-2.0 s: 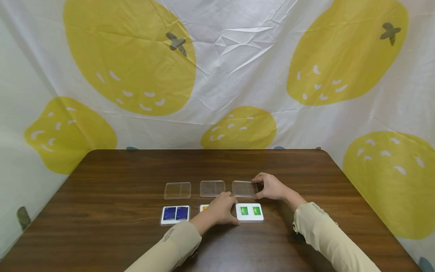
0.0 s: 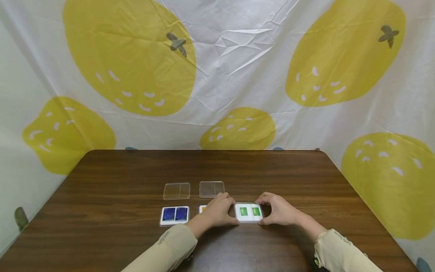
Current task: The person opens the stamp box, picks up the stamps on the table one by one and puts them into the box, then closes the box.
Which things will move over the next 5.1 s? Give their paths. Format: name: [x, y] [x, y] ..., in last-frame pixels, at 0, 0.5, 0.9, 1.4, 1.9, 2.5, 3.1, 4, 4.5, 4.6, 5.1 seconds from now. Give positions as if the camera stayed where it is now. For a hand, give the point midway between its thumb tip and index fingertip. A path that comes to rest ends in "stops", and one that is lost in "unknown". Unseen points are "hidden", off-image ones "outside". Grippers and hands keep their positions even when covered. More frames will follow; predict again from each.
clear plastic box lid: [212, 189] [212, 189] [212, 189] [212, 189] [212, 189] [212, 190] [216, 197] [212, 212] stops
left hand: [238, 210] [238, 211] [236, 208] [211, 207] [204, 210] stops
right hand: [256, 210] [256, 209] [255, 206] [241, 189] [224, 186] [222, 187] [225, 195] [223, 209] stops

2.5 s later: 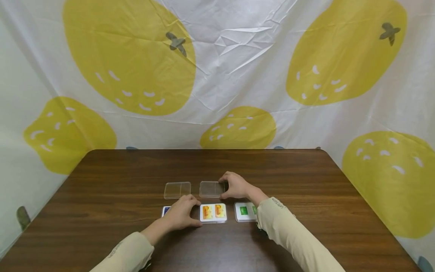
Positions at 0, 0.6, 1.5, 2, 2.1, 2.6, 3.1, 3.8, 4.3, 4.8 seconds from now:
clear plastic box lid: [212, 189] [216, 196] [213, 212] stops
left hand: [205, 210] [204, 210] [203, 210] [205, 210] [205, 210] [204, 210] [202, 207] [171, 212] stops
right hand: [222, 186] [226, 194] [223, 209] [223, 209] [223, 209] [224, 208] [223, 203] [212, 197] [201, 190] [193, 187]

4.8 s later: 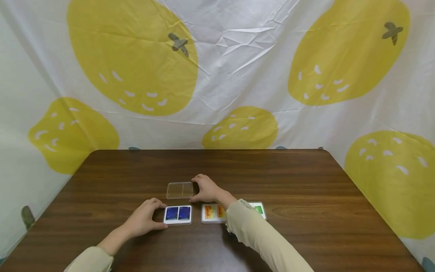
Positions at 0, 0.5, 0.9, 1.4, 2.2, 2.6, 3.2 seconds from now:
clear plastic box lid: [180, 190] [179, 192] [183, 191] [180, 204] [177, 214] stops
right hand: [195, 187] [193, 189] [198, 188] [197, 199] [194, 210] stops

